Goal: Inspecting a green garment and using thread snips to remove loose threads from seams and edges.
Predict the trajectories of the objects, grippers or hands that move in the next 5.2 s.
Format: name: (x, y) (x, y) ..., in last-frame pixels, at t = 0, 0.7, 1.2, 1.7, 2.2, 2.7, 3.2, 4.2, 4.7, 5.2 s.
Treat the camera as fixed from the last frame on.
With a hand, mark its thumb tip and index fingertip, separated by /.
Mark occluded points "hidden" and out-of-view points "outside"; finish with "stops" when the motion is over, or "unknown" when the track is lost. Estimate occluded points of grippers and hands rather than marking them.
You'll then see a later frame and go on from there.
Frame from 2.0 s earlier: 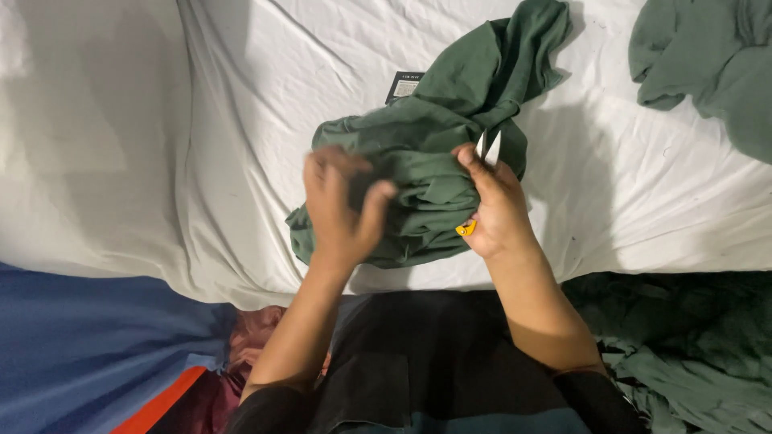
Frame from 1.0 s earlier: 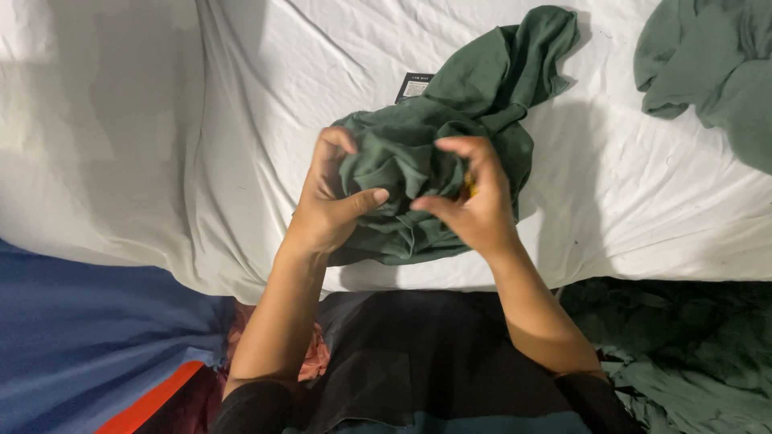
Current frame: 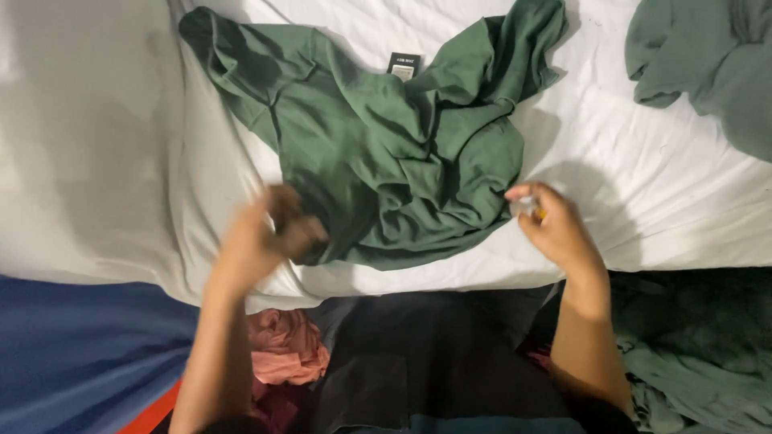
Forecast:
green shirt with black tag: (392, 157) (410, 165) (420, 102) (408, 17) (394, 112) (398, 125) (400, 127) (388, 126) stops
yellow thread snips: (534, 211) (666, 217) (670, 38) (744, 60) (609, 227) (572, 258) (520, 275) (552, 280) (584, 236) (665, 178)
left hand: (306, 230)/(292, 204) (268, 225)/(254, 198) (188, 95)/(179, 85) outside (243, 225)/(245, 192) (234, 258)/(248, 238) (303, 267)/(308, 250) (291, 208)/(283, 186) (253, 256)/(258, 239) (204, 222)/(213, 195)
right hand: (520, 208)/(509, 194) (594, 244)/(629, 189) (679, 5)/outside (646, 61)/(675, 5) (576, 215)/(588, 196) (537, 260)/(535, 246) (501, 274)/(501, 260) (524, 285)/(517, 293) (562, 234)/(569, 214) (630, 170)/(632, 184)

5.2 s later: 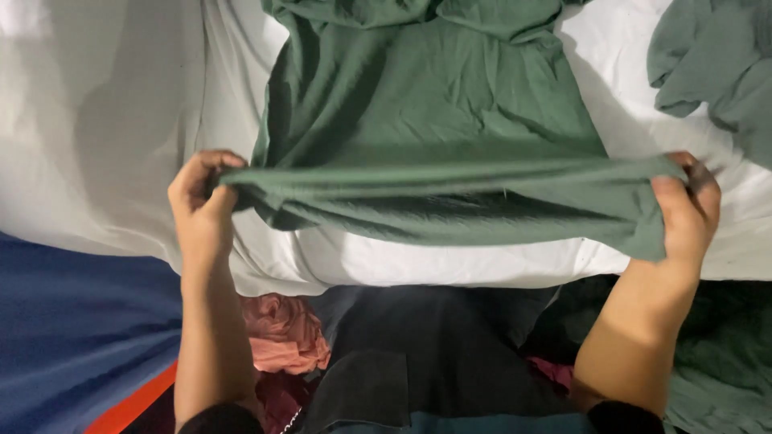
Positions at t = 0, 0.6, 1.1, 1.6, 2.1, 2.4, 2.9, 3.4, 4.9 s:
green shirt with black tag: (422, 108) (417, 97) (416, 95) (419, 97) (420, 98) (425, 98) (419, 114) (426, 115) (473, 58)
yellow thread snips: (694, 181) (607, 174) (470, 130) (568, 253) (594, 176) (671, 200) (620, 209) (677, 220) hidden
left hand: (229, 196)/(240, 169) (314, 157)/(285, 140) (358, 146)/(358, 134) (323, 138)/(324, 127) (271, 156)/(269, 150) (192, 149)/(200, 152) (341, 198)/(307, 172) (283, 227)/(299, 224) (141, 99)/(152, 103)
right hand: (658, 172)/(658, 186) (580, 160)/(605, 147) (462, 135)/(473, 138) (552, 250)/(544, 264) (572, 167)/(589, 171) (647, 196)/(666, 190) (596, 196)/(605, 196) (653, 197)/(664, 194) unknown

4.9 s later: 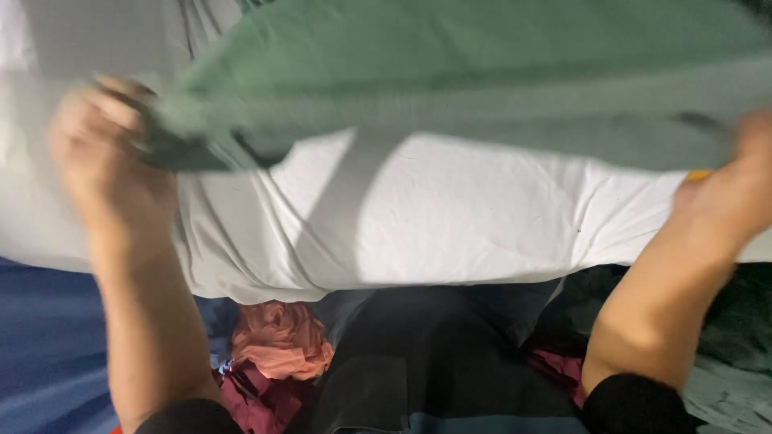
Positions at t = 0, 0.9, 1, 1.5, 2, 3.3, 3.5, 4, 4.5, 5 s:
green shirt with black tag: (446, 60) (393, 148) (381, 142) (374, 148) (370, 156) (360, 163) stops
yellow thread snips: hidden (591, 218) (551, 207) (485, 214) (496, 218) (493, 226) (493, 231) (480, 238) (478, 240) (475, 229)
left hand: (117, 125)/(129, 128) (185, 220)/(181, 211) (166, 208)/(161, 198) (437, 229)/(444, 176) (408, 204)/(406, 203) (458, 215)/(453, 196) (457, 213)/(452, 197) (459, 210)/(466, 205) (461, 204)/(460, 193) (442, 191)/(443, 192)

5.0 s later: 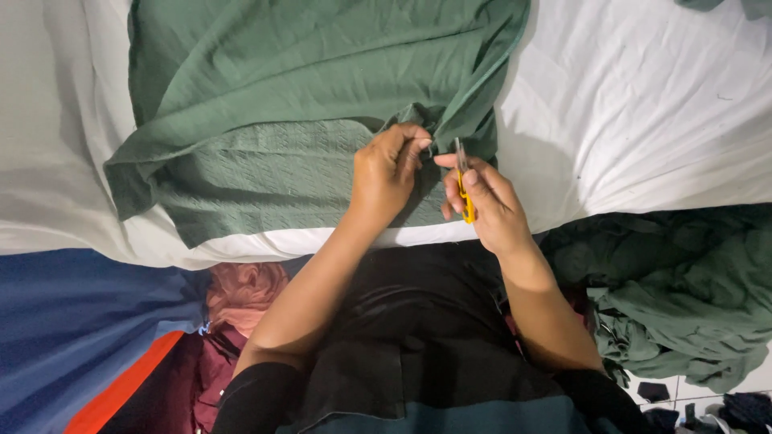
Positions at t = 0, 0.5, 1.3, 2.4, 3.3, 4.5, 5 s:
yellow thread snips: (464, 183) (441, 149) (432, 155) (429, 152) (473, 145) (481, 131) (470, 133)
left hand: (425, 137)/(425, 140) (406, 106)/(411, 112) (399, 103)/(406, 109) (398, 107)/(401, 111) (433, 135)/(430, 107) (436, 141)/(426, 116) (419, 134)/(424, 120)
right hand: (468, 175)/(441, 159) (448, 142)/(421, 140) (442, 141)/(419, 156) (433, 140)/(416, 157) (491, 142)/(455, 147) (463, 128)/(456, 132) (444, 133)/(442, 127)

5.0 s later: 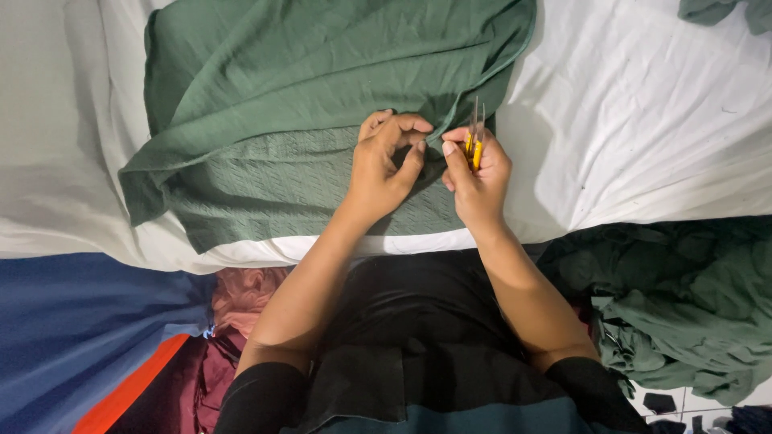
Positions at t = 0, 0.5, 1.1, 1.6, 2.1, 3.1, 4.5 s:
yellow thread snips: (475, 142) (489, 136) (481, 130) (477, 156) (470, 137) (457, 167) (438, 167)
left hand: (425, 144)/(430, 130) (419, 143)/(423, 125) (441, 162)/(425, 130) (416, 143)/(413, 125) (429, 148)/(422, 124) (413, 153)/(422, 127) (403, 155)/(413, 123)
right hand: (449, 142)/(448, 137) (468, 135)/(460, 138) (453, 129)/(454, 130) (454, 151)/(455, 139) (445, 128)/(446, 130) (435, 152)/(435, 151) (425, 175)/(438, 158)

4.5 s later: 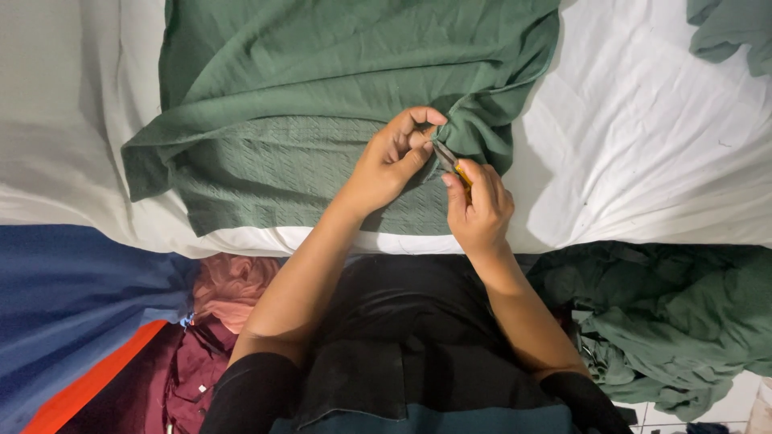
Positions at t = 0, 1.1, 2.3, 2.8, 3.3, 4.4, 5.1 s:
yellow thread snips: (457, 169) (457, 166) (473, 168) (483, 163) (490, 165) (467, 154) (458, 163)
left hand: (426, 154)/(440, 123) (427, 151)/(441, 123) (426, 148)/(442, 125) (450, 161)/(454, 131) (440, 151)/(450, 118) (436, 138)/(434, 101) (432, 140)/(431, 105)
right hand: (443, 175)/(458, 160) (443, 172)/(459, 159) (459, 172)/(472, 160) (467, 158)/(478, 141) (475, 147)/(469, 151) (463, 163)/(471, 139) (454, 168)/(463, 147)

